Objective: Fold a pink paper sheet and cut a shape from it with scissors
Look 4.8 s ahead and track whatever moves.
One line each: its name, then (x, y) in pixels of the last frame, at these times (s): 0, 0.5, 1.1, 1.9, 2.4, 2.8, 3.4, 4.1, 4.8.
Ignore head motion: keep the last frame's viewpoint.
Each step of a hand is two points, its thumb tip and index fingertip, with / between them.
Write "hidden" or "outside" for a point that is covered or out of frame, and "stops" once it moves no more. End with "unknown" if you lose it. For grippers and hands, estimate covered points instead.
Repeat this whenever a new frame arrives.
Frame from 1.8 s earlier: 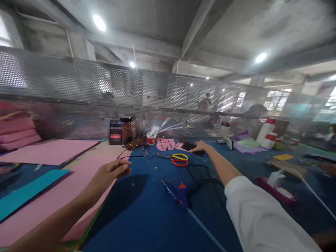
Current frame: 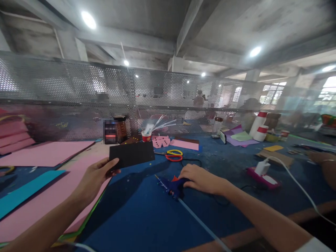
black paper rectangle: (132, 154) (131, 155) (131, 156) (132, 156) (130, 154) (129, 153) (129, 153) (134, 154) (143, 161)
blue hot glue gun: (174, 187) (193, 158) (199, 159) (195, 161) (192, 163) stops
red and yellow scissors: (170, 155) (170, 155) (170, 155) (170, 155) (170, 155) (170, 155) (169, 156) (176, 143) (173, 153)
left hand: (120, 161)/(120, 160) (120, 162)/(120, 160) (119, 162)/(119, 160) (119, 162)/(120, 160) (117, 160)/(119, 159) (116, 160)/(118, 159) (115, 159)/(118, 158) (120, 164)/(125, 158) (127, 168)/(132, 167)
right hand: (183, 188)/(178, 182) (202, 161)/(198, 156) (207, 162)/(204, 159) (205, 165)/(202, 161) (205, 166)/(202, 162) (192, 152)/(189, 150) (173, 157)/(170, 154) (169, 146)/(169, 151) (164, 159)/(168, 157)

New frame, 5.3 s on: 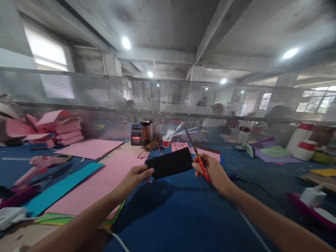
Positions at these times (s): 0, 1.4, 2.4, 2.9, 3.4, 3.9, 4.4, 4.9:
black paper rectangle: (169, 163) (160, 200) (152, 190) (152, 192) stops
red and yellow scissors: (199, 160) (190, 172) (201, 184) (198, 190) stops
left hand: (155, 170)/(152, 179) (169, 183)/(173, 180) (160, 170)/(162, 167) (162, 174)/(166, 168) stops
right hand: (192, 163)/(194, 161) (182, 177)/(186, 176) (196, 191)/(206, 193) (195, 199)/(205, 200) stops

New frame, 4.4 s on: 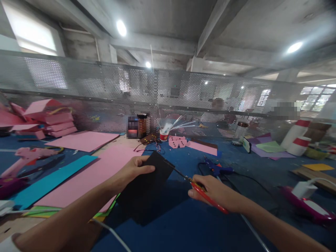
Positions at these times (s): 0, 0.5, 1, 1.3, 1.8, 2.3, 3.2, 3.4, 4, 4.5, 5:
black paper rectangle: (146, 186) (146, 186) (146, 187) (146, 187) (146, 187) (146, 187) (146, 187) (146, 187) (146, 187) (147, 192) (148, 195)
left hand: (157, 168)/(161, 163) (158, 168)/(161, 163) (157, 168)/(160, 165) (157, 168)/(159, 166) (157, 168)/(159, 166) (157, 168)/(159, 166) (157, 168)/(158, 166) (157, 168)/(158, 166) (157, 165)/(159, 167) (159, 170)/(160, 174) (160, 172)/(162, 175)

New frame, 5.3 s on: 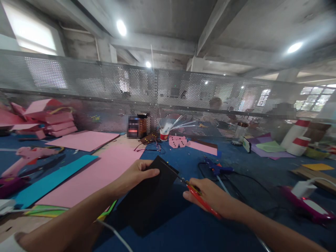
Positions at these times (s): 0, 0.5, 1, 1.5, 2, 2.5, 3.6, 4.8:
black paper rectangle: (149, 195) (149, 195) (148, 195) (148, 195) (150, 201) (150, 201) (150, 203) (148, 182)
red and yellow scissors: (190, 186) (190, 186) (189, 186) (189, 186) (188, 187) (189, 187) (188, 187) (194, 174)
left hand: (161, 172)/(163, 175) (161, 171)/(163, 175) (161, 171)/(162, 175) (161, 170)/(163, 176) (163, 174)/(165, 179) (164, 174)/(165, 179) (164, 176)/(166, 181) (155, 157)/(157, 162)
right hand: (185, 195)/(195, 197) (185, 195)/(196, 198) (185, 194)/(197, 197) (185, 194)/(197, 196) (184, 196)/(195, 196) (186, 193)/(196, 197) (186, 195)/(195, 197) (189, 179)/(199, 184)

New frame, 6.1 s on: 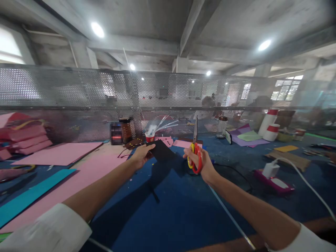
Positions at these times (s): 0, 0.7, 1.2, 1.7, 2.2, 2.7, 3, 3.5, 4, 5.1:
red and yellow scissors: (195, 147) (191, 152) (186, 156) (182, 158) (178, 162) (175, 166) (181, 158) (179, 161) (176, 164) (171, 172)
thin black paper strip: (155, 195) (155, 195) (152, 191) (152, 184) (159, 175) (161, 177) (154, 164) (160, 168) (156, 168) (154, 171)
right hand: (186, 149)/(188, 155) (182, 153)/(185, 159) (176, 160)/(181, 164) (173, 163)/(178, 167) (170, 167)/(172, 172) (167, 171)/(171, 176) (173, 162)/(176, 167) (171, 164)/(173, 171) (166, 169)/(171, 175) (163, 179)/(166, 182)

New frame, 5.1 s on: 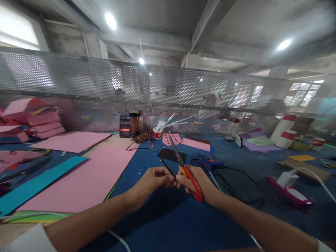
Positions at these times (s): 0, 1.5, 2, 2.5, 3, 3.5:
thin black paper strip: (168, 168) (157, 156) stops
left hand: (176, 177)/(173, 181) (163, 162)/(163, 165) stops
right hand: (176, 177)/(178, 180) (181, 181)/(185, 179) (182, 179)/(186, 180) (183, 180)/(187, 181) stops

